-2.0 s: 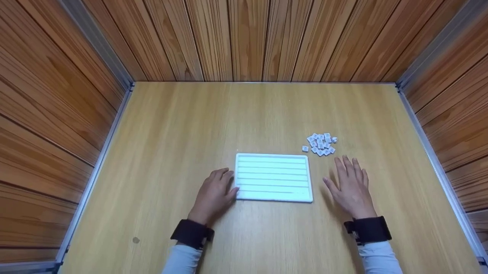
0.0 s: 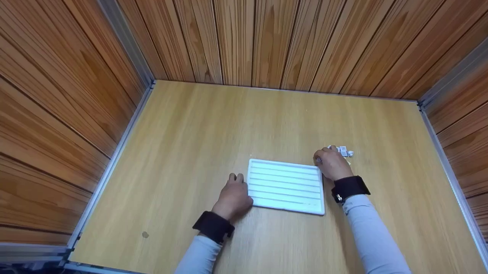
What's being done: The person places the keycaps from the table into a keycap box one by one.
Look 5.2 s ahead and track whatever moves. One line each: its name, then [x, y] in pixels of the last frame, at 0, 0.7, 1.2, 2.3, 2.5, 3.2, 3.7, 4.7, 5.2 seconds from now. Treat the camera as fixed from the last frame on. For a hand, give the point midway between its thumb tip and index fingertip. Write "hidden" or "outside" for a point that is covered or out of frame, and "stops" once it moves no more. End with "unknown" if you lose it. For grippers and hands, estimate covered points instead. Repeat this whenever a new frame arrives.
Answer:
small white keycap: [319, 160] [314, 158] [307, 156] [276, 158] [267, 160] [253, 163] stops
right hand: [319, 161] [316, 159] [307, 157] [279, 159] [271, 161] [258, 164] [257, 164] [280, 158] [308, 157]

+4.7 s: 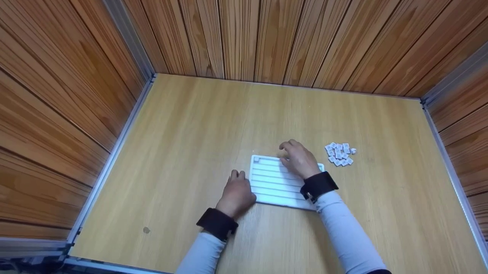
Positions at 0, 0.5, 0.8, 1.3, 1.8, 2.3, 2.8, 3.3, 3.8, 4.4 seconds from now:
small white keycap: [349, 161] [349, 161] [349, 161] [349, 161] [351, 161] [352, 161] [348, 154] [334, 151] [312, 150] [288, 153]
right hand: [283, 155] [311, 154] [331, 154] [349, 160] [352, 163] [353, 162] [349, 156] [332, 151] [312, 151] [290, 155]

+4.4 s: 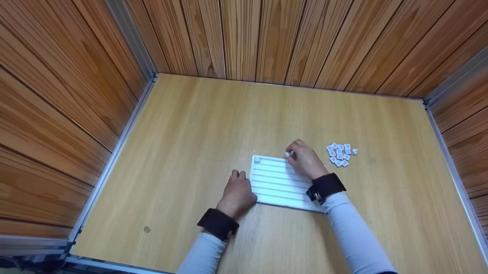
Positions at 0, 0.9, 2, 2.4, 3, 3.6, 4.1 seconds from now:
small white keycap: [289, 154] [263, 159] stops
right hand: [290, 156] [268, 161] [265, 161] [266, 162] [266, 162] [274, 157] [295, 155]

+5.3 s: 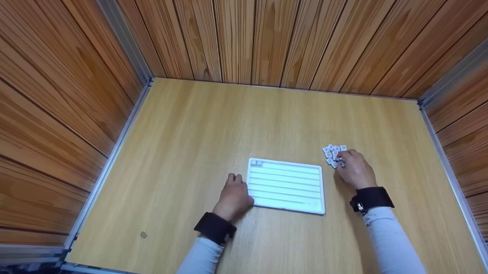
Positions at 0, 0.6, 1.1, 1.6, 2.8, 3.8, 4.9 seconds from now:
small white keycap: [342, 164] [343, 164] [343, 164] [343, 163] [331, 159] [307, 158] [270, 162]
right hand: [342, 163] [346, 165] [345, 166] [345, 165] [332, 161] [305, 160] [273, 164]

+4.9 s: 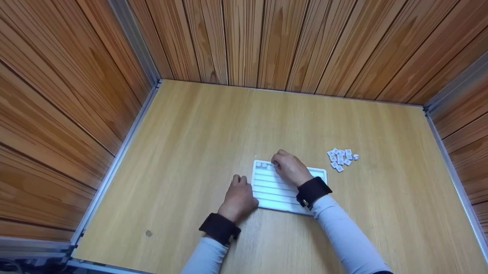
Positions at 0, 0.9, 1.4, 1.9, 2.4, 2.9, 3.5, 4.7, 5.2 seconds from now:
right hand: [278, 166] [272, 167] [274, 167] [289, 161] [309, 160] [330, 163] [343, 170] [344, 168] [339, 165]

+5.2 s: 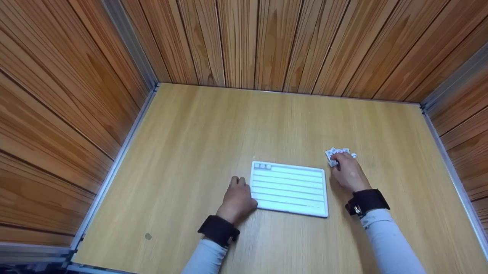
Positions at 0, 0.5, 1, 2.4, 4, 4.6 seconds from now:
small white keycap: [334, 163] [328, 162] [315, 161] [281, 165] [274, 167] [274, 167]
right hand: [337, 164] [328, 163] [313, 164] [284, 167] unknown

